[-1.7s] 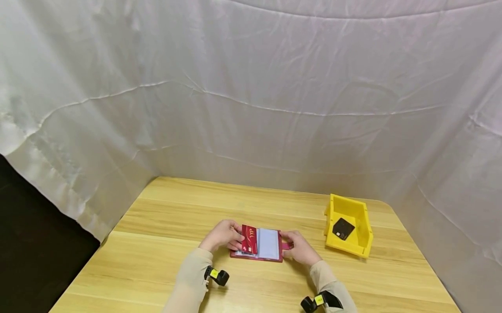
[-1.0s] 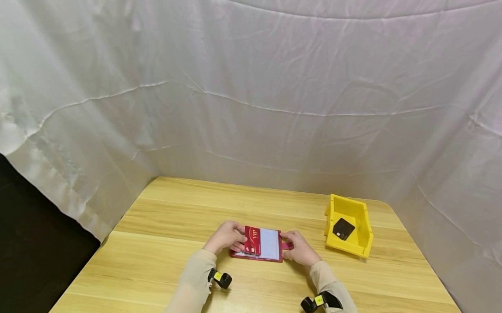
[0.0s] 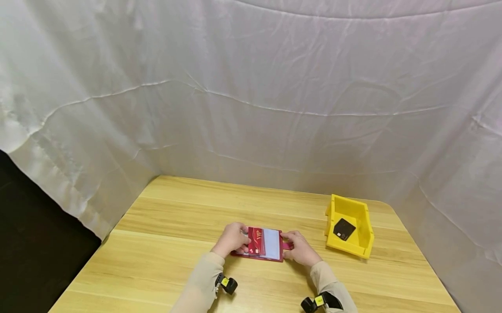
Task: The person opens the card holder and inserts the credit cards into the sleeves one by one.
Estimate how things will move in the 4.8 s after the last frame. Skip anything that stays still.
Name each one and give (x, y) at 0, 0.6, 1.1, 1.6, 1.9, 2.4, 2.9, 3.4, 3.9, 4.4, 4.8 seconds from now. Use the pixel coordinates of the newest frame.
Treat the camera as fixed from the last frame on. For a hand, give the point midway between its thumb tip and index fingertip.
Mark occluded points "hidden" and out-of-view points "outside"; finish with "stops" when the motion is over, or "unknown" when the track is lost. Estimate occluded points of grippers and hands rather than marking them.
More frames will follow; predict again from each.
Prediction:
red VIP card: (256, 241) (258, 240) (265, 241) (267, 243) (267, 243) (268, 244) (270, 241) (271, 237) (260, 240) (249, 240) (247, 240)
left hand: (251, 237) (252, 235) (260, 236) (263, 239) (262, 240) (265, 244) (271, 244) (276, 247) (265, 241) (247, 243) (242, 244)

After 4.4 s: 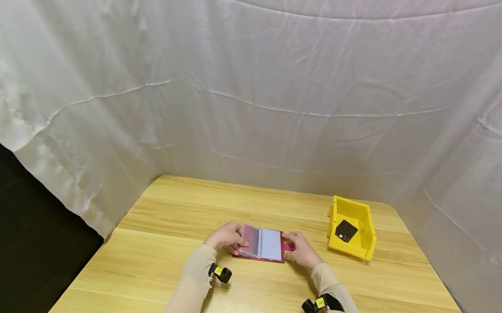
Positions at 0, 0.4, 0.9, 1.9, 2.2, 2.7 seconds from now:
right hand: (284, 246) (284, 247) (284, 246) (285, 244) (299, 226) (348, 205)

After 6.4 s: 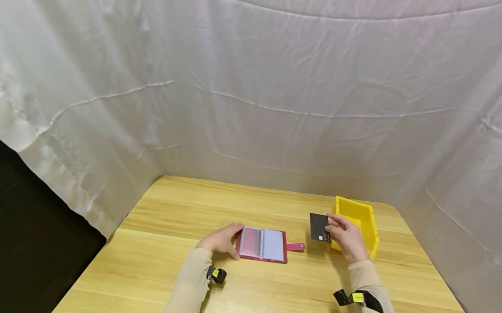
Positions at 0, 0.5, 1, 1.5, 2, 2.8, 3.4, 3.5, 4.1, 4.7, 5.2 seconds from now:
black credit card: (320, 228) (295, 234) (278, 241) (271, 243) (267, 242) (259, 241) (257, 241) (257, 241) (255, 240) stops
right hand: (328, 220) (304, 226) (285, 234) (277, 235) (273, 235) (266, 232) (267, 232) (267, 232) (267, 232) (263, 232) (273, 233)

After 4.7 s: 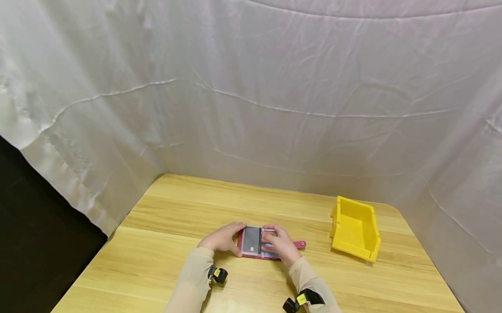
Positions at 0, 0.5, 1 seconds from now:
right hand: (264, 231) (274, 233) (287, 242)

